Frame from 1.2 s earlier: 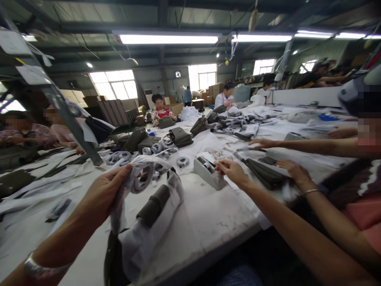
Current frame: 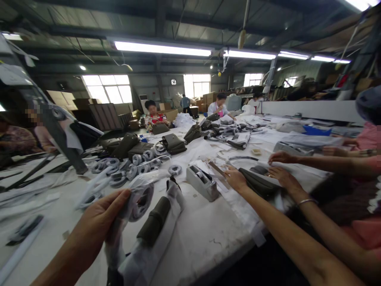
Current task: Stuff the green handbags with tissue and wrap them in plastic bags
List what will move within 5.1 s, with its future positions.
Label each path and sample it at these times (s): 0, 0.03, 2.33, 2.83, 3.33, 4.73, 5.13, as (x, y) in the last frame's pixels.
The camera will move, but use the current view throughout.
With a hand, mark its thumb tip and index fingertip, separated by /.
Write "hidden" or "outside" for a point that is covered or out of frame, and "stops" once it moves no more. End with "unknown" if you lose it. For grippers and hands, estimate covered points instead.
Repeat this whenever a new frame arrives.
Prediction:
green handbag in plastic wrap: (152, 230) (151, 233) hidden (139, 277) (133, 278) (142, 268) (151, 245)
coiled wrapped strap: (138, 201) (137, 202) hidden (142, 205) (131, 215) (130, 218) (128, 217)

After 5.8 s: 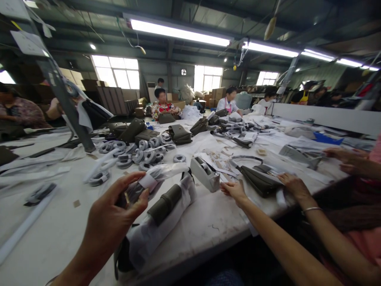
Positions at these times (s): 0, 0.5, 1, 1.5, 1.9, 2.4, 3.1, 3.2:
green handbag in plastic wrap: (160, 218) (161, 216) (158, 222) (161, 223) (169, 222) (172, 221) (178, 212) (176, 216)
coiled wrapped strap: (138, 191) (145, 189) (143, 198) (146, 205) (149, 204) (154, 203) (155, 204) (167, 200)
left hand: (149, 191)/(141, 176) (152, 193)/(146, 177) (149, 200)/(147, 183) (152, 205)/(150, 188) (154, 207)/(154, 189) (156, 207)/(156, 191) (118, 224)/(124, 207) (115, 215)/(121, 205)
right hand: (220, 183)/(222, 186) (190, 192)/(186, 193) (156, 193)/(153, 203) (158, 204)/(157, 192) (155, 200)/(157, 191) (166, 192)/(162, 191) (170, 187)/(160, 194) (175, 194)/(168, 199)

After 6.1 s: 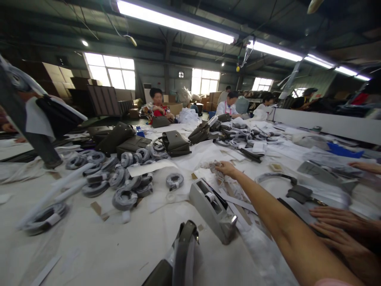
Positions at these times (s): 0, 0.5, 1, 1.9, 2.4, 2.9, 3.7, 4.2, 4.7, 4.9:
bunch of brown hang tags: (217, 171) (219, 148) (114, 126) outside stops
brown hang tag with string: hidden hidden hidden outside (86, 256) (81, 276) hidden hidden hidden hidden
right hand: (215, 169)/(216, 168) (224, 137)/(224, 137) (102, 108)/(121, 101) outside unknown

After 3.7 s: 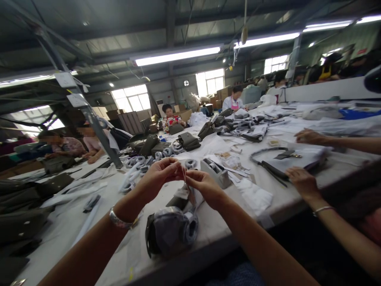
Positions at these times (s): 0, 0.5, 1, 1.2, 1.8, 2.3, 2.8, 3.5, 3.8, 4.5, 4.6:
brown hang tag with string: (185, 191) (199, 203) (196, 198) (195, 199) (198, 202) (199, 202) (201, 200) (208, 196) (202, 204) (177, 233) (173, 221)
left hand: (181, 163)/(181, 167) (186, 167)/(185, 171) (189, 171)/(187, 175) (187, 173)/(187, 174) (191, 201)/(198, 192) (195, 196)/(197, 199) (194, 192)/(196, 190) (187, 200)/(188, 199) (180, 201)/(180, 202) (166, 204)/(169, 207) (165, 207)/(169, 207)
right hand: (185, 176)/(178, 176) (193, 199)/(192, 185) (191, 205)/(190, 187) (193, 204)/(192, 186) (197, 201)/(196, 186) (196, 203)/(194, 193) (198, 200)/(198, 201) (213, 203)/(209, 204) (202, 212)/(198, 207) (174, 228)/(176, 229) (174, 222)/(175, 222)

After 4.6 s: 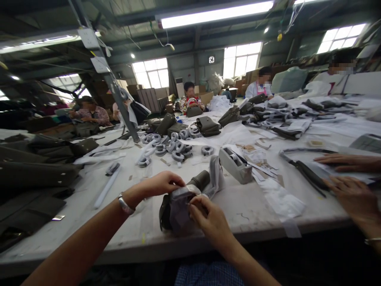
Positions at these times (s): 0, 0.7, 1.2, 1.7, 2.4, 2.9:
brown hang tag with string: (196, 213) (197, 199) (196, 204) (184, 191) (182, 190) (168, 186)
left hand: (182, 190)/(185, 191) (187, 183)/(186, 189) (167, 178)/(171, 182) (177, 181)/(182, 178) (182, 191)/(182, 181) (165, 183)/(160, 178)
right hand: (190, 207)/(190, 208) (191, 200)/(188, 199) (193, 208)/(192, 193) (186, 191)/(189, 180) (192, 182)/(192, 171) (186, 197)/(184, 184)

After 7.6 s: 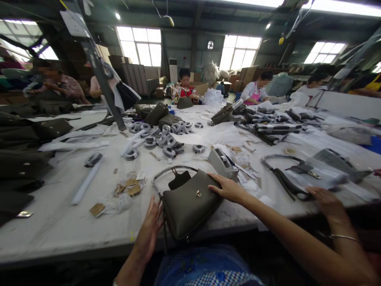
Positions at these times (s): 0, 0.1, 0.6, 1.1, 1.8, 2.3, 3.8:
white tissue sheet: (193, 139) (193, 139) (193, 139) (193, 139) (193, 139) (193, 139) (183, 148)
left hand: (154, 201)/(154, 194) (164, 197)/(159, 188) (184, 224)/(185, 200) (183, 225)/(184, 202) (183, 225)/(184, 202) (184, 221)/(189, 199) (189, 221)/(195, 210)
right hand: (208, 185)/(207, 174) (209, 187)/(210, 177) (198, 200)/(193, 190) (194, 195)/(190, 200) (190, 196)/(189, 197) (208, 215)/(195, 197) (196, 155)/(190, 150)

